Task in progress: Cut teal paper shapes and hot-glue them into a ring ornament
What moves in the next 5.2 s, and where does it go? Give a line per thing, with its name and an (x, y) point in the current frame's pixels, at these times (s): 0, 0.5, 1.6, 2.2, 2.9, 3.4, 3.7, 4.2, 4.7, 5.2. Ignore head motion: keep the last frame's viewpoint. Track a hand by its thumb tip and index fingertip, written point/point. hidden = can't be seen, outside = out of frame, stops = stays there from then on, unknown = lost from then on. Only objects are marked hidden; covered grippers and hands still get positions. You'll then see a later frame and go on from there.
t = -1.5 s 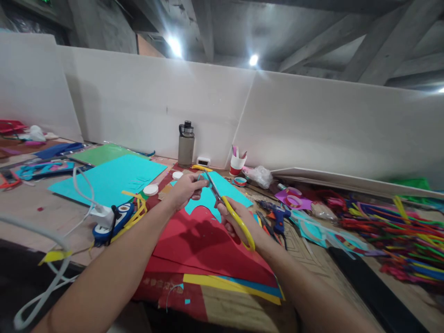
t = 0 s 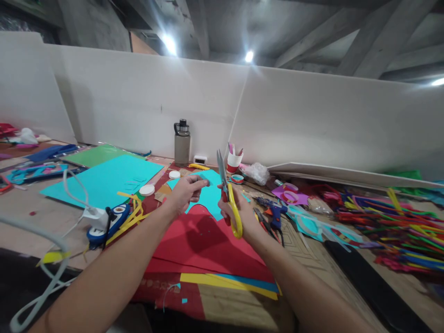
scissors with yellow and red handles: (229, 195) (237, 191) (228, 196) (225, 204) (222, 206) stops
small teal paper strip: (210, 183) (220, 195) (215, 199) (199, 176) (202, 181) (204, 182) stops
left hand: (211, 181)/(206, 186) (222, 194)/(216, 199) (218, 208)/(218, 212) (201, 175)/(193, 180) (203, 176)/(197, 180) (205, 179)/(199, 183) stops
right hand: (217, 201)/(220, 187) (224, 196)/(229, 183) (226, 206)/(220, 192) (216, 202)/(217, 205) (212, 203)/(213, 208) stops

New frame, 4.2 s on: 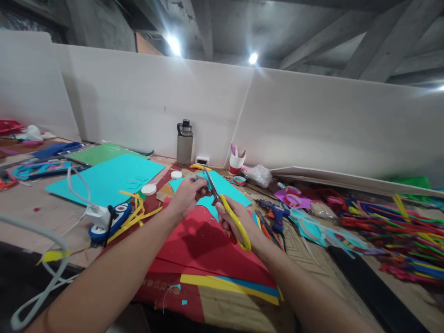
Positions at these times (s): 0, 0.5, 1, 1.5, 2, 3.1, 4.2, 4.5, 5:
scissors with yellow and red handles: (224, 208) (225, 208) (225, 208) (234, 198) (238, 195) (237, 198) (219, 218) (218, 221) (209, 235)
small teal paper strip: (207, 184) (208, 184) (209, 185) (213, 188) (223, 193) (220, 193) (195, 168) (194, 168) (202, 173)
left hand: (210, 181)/(204, 184) (210, 182)/(204, 184) (210, 181)/(204, 185) (215, 184)/(209, 188) (221, 192)/(219, 194) (225, 195)/(229, 204) (200, 171)/(201, 173) (200, 169)/(203, 171) (204, 174)/(207, 178)
right hand: (215, 204)/(217, 209) (214, 206)/(217, 210) (216, 205)/(217, 210) (225, 195)/(225, 192) (224, 200)/(230, 189) (223, 201)/(228, 192) (216, 217)/(216, 214) (214, 220)/(216, 219) (217, 242)/(211, 228)

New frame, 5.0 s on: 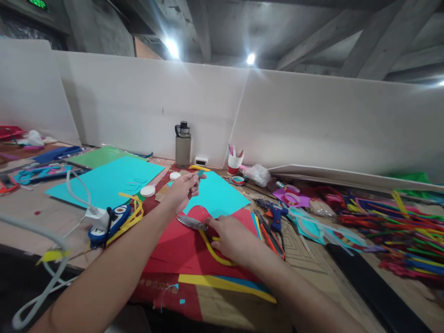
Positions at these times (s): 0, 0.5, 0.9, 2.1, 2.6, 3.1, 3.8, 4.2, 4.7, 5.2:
small teal paper strip: (199, 174) (212, 190) (207, 190) (174, 169) (140, 177) hidden hidden hidden hidden hidden
left hand: (201, 175)/(204, 178) (215, 189)/(214, 200) (202, 178)/(211, 191) (221, 212)/(221, 215) unknown
right hand: (215, 242)/(209, 228) (214, 185)/(215, 188) (209, 182)/(212, 188) (173, 167)/(174, 169) (136, 178)/(139, 175) (157, 158)/(158, 158) (210, 216)/(212, 210) (229, 223)/(226, 216) (326, 224)/(320, 224) (319, 222)/(317, 215)

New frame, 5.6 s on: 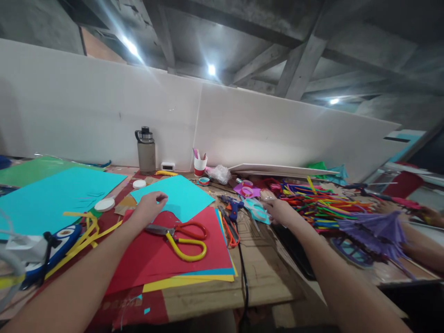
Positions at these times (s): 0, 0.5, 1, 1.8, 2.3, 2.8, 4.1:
teal paper piece with ring: (259, 213) (260, 214) (252, 188) (182, 200) (184, 202) (183, 204) (164, 195)
teal paper piece with ring: (251, 203) (251, 203) (251, 203) (251, 203) (251, 203) (251, 203) (249, 191)
left hand: (167, 198)/(168, 199) (167, 198)/(169, 199) (172, 196)/(173, 196) (181, 199)/(183, 202) (180, 196)/(184, 202) (179, 194)/(183, 199) (166, 190)/(164, 188)
right hand: (265, 205)/(264, 209) (260, 204)/(260, 204) (259, 186)/(256, 183) (200, 184)/(193, 193) (192, 197)/(192, 201) (189, 200)/(193, 206) (256, 196)/(253, 197)

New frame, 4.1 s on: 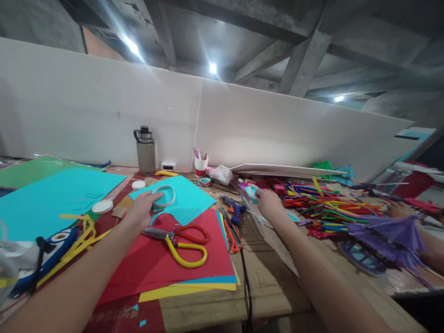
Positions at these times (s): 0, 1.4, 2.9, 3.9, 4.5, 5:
teal paper sheet with cut-out edge: (182, 198) (182, 198) hidden (251, 133) (250, 156) (242, 163)
teal paper piece with ring: (163, 197) (161, 203) (145, 192) (152, 195) (156, 196) (157, 197)
teal paper piece with ring: (252, 192) (179, 214) (160, 187) (167, 193) (171, 195) (171, 197)
left hand: (165, 192)/(163, 189) (171, 196)/(172, 194) (152, 186)/(151, 183) (158, 188)/(158, 186) (163, 191)/(162, 190) (164, 192)/(163, 190)
right hand: (259, 198)/(256, 199) (181, 205)/(177, 207) unknown

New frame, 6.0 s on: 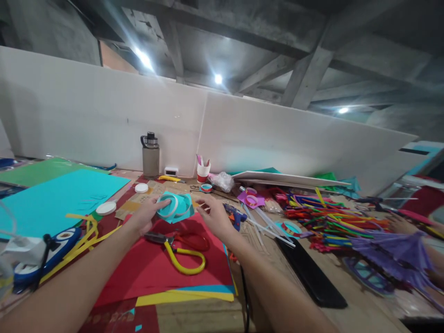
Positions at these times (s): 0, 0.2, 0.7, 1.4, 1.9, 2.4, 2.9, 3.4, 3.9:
teal paper piece with ring: (167, 205) (170, 207) (176, 213) (167, 210) (166, 217) (169, 236) (169, 236) hidden hidden
teal paper piece with ring: (182, 207) (185, 207) (190, 212) (193, 212) (192, 214) (191, 216) (191, 217) (188, 221) (186, 224)
left hand: (172, 200)/(173, 199) (174, 202)/(176, 199) (179, 205)/(181, 202) (169, 200)/(166, 202) (171, 205)/(169, 204) (178, 199)/(184, 203) (185, 207)/(189, 208) (189, 212)/(189, 215) (191, 217)/(192, 215)
right hand: (198, 208)/(194, 202) (198, 211)/(195, 205) (197, 215)/(195, 208) (205, 210)/(203, 207) (204, 213)/(201, 207) (205, 212)/(200, 208) (203, 210)/(202, 211) (201, 214)/(201, 207) (195, 223)/(192, 213)

